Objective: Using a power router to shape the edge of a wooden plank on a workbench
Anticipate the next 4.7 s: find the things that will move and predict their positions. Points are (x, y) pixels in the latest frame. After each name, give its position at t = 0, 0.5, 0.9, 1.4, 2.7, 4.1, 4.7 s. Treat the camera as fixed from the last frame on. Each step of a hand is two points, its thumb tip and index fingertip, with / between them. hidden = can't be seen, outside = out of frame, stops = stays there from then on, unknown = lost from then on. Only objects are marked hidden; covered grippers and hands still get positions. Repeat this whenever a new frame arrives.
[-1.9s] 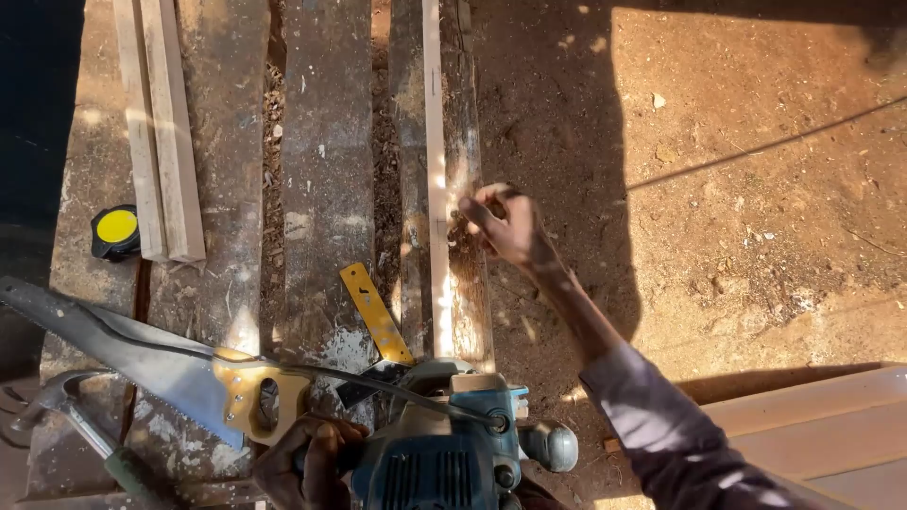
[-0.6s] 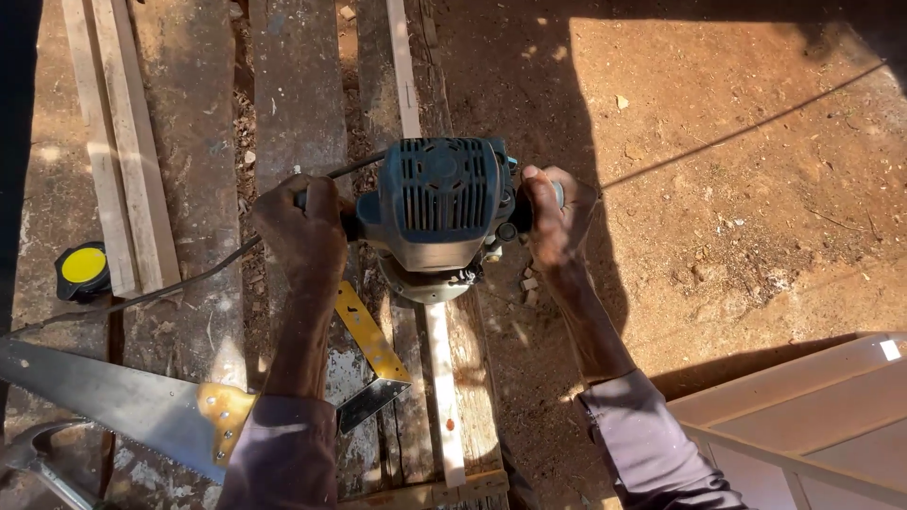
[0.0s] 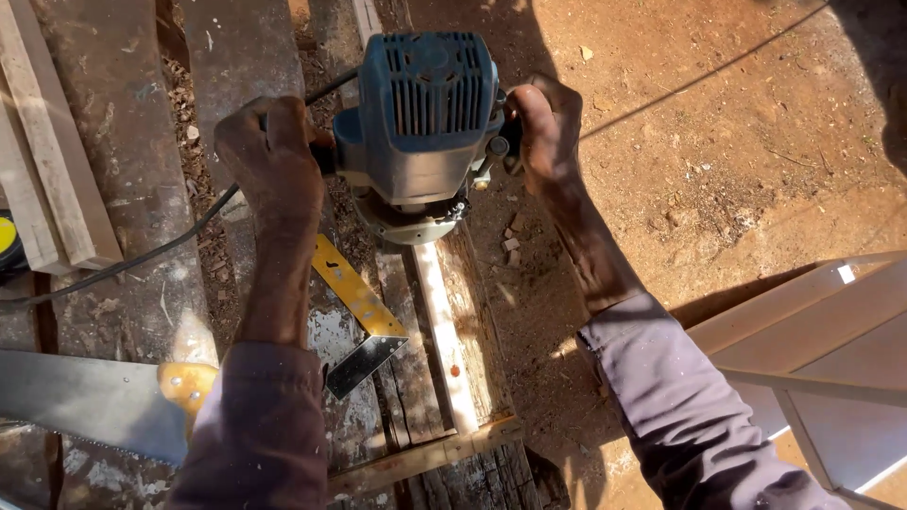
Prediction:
blue power router: (422, 139) (417, 143) (415, 142) (418, 152) (420, 131) (405, 145) (415, 144)
left hand: (290, 98)/(322, 133) (283, 105)/(283, 111) (280, 107)/(263, 101) (284, 113)/(299, 130) (286, 108)/(312, 145) (284, 121)/(302, 158) (305, 116)/(324, 150)
right hand: (518, 84)/(507, 120) (515, 87)/(515, 123) (513, 81)/(511, 110) (505, 93)/(500, 122) (520, 82)/(506, 112) (498, 91)/(491, 127) (494, 93)/(491, 128)

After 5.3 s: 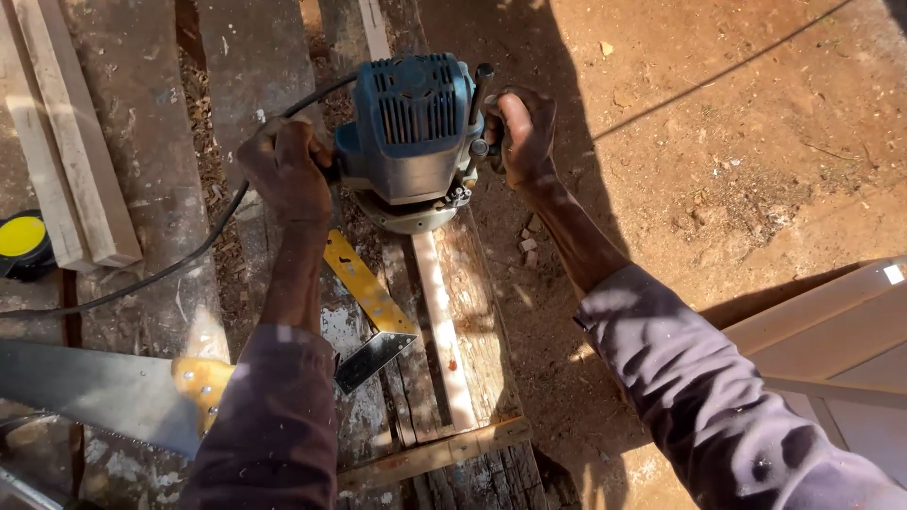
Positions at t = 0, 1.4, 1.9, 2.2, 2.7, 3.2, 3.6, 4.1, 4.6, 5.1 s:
blue power router: (411, 140) (407, 129) (405, 132) (404, 139) (401, 125) (404, 129) (405, 137) (407, 137) (403, 138) (403, 118)
left hand: (301, 117)/(317, 151) (286, 106)/(305, 135) (284, 112)/(305, 141) (283, 129)/(306, 146) (270, 94)/(292, 118) (271, 99)/(264, 102) (275, 108)/(299, 124) (288, 107)/(302, 131) (290, 105)/(310, 141) (271, 82)/(286, 106)
right hand: (498, 90)/(491, 124) (496, 85)/(490, 121) (489, 93)/(486, 127) (487, 104)/(483, 135) (498, 82)/(494, 109) (494, 84)/(494, 119) (492, 93)/(493, 128) (492, 100)/(482, 123) (485, 93)/(482, 130) (507, 78)/(500, 104)

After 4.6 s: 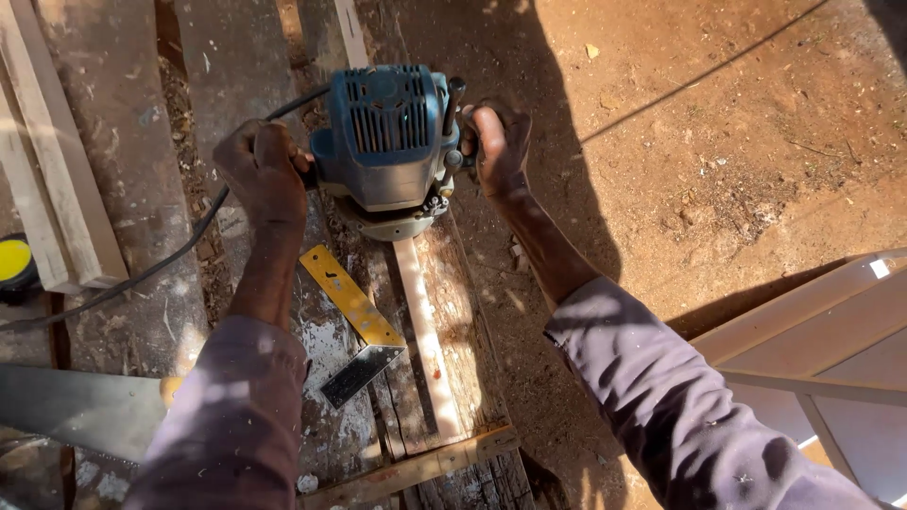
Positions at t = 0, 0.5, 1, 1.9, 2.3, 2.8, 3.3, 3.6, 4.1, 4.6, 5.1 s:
blue power router: (385, 149) (384, 129) (378, 129) (384, 139) (383, 136) (379, 143) (382, 150) (384, 159) (381, 141) (383, 156) (388, 170)
left hand: (272, 119)/(293, 154) (251, 97)/(267, 120) (252, 97)/(241, 101) (257, 112)/(264, 116) (261, 117)/(287, 135) (259, 115)/(287, 142) (267, 122)/(293, 149) (267, 133)/(293, 152) (250, 106)/(239, 108) (250, 128)/(245, 128) (265, 150)/(274, 152)
right hand: (465, 102)/(463, 139) (485, 87)/(479, 113) (475, 83)/(471, 118) (469, 93)/(468, 130) (463, 94)/(462, 134) (478, 99)/(467, 132) (474, 114)/(464, 143) (471, 125)/(466, 158) (483, 87)/(484, 114) (476, 102)/(477, 131) (470, 129)/(469, 161)

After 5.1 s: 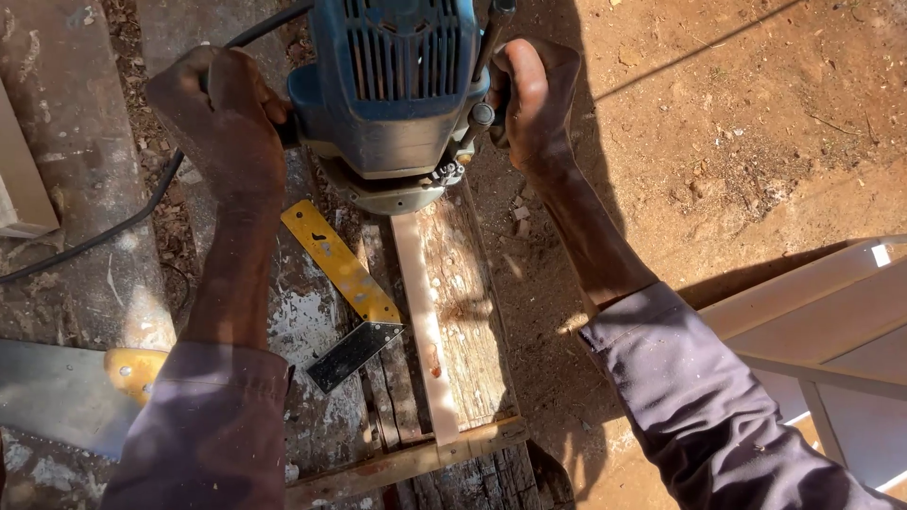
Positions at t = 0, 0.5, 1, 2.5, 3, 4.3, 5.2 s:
blue power router: (393, 99) (370, 69) (385, 41) (392, 80) (384, 73) (377, 44) (393, 67)
left hand: (228, 57)/(242, 63) (196, 24)/(233, 59) outside/(227, 11) (207, 19)/(221, 37) (200, 23)/(235, 54) outside/(190, 1) (215, 20)/(244, 43)
right hand: (507, 47)/(500, 94) (498, 0)/(493, 46) outside/(513, 5) outside/(487, 39) (504, 4)/(500, 61) outside/(505, 23) (509, 8)/(496, 59)

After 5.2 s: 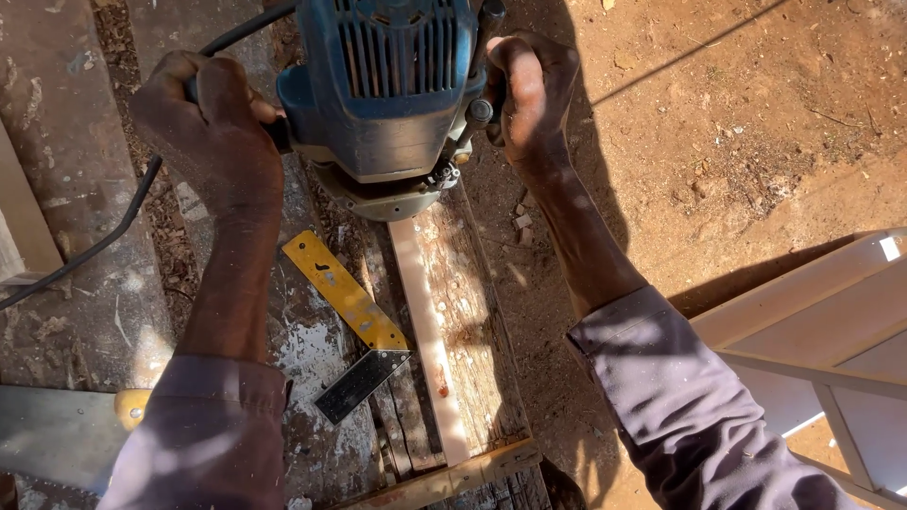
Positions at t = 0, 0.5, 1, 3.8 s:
blue power router: (388, 102) (380, 85) (377, 73) (375, 120)
left hand: (211, 67)/(240, 84) (194, 39)/(237, 77) (185, 16)/(220, 56) (406, 12)/(431, 45)
right hand: (501, 42)/(490, 90) (508, 23)/(495, 81) outside/(503, 55) (399, 72)/(394, 68)

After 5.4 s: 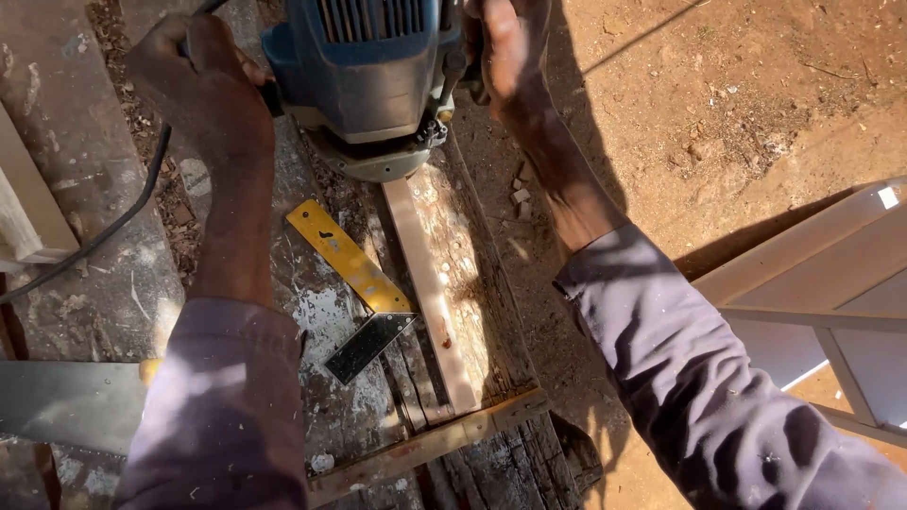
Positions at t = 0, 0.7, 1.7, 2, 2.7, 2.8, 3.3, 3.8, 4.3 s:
blue power router: (368, 74) (381, 50) (366, 55) (374, 62) (371, 74) (371, 75) (366, 82) (375, 76) (369, 41)
left hand: (202, 27)/(235, 63) outside/(226, 40) (181, 19)/(136, 3) (186, 16)/(170, 13) (195, 22)/(198, 31) (194, 20)/(210, 38) (194, 42)/(207, 56) (213, 59)/(244, 80) (167, 26)/(153, 12)

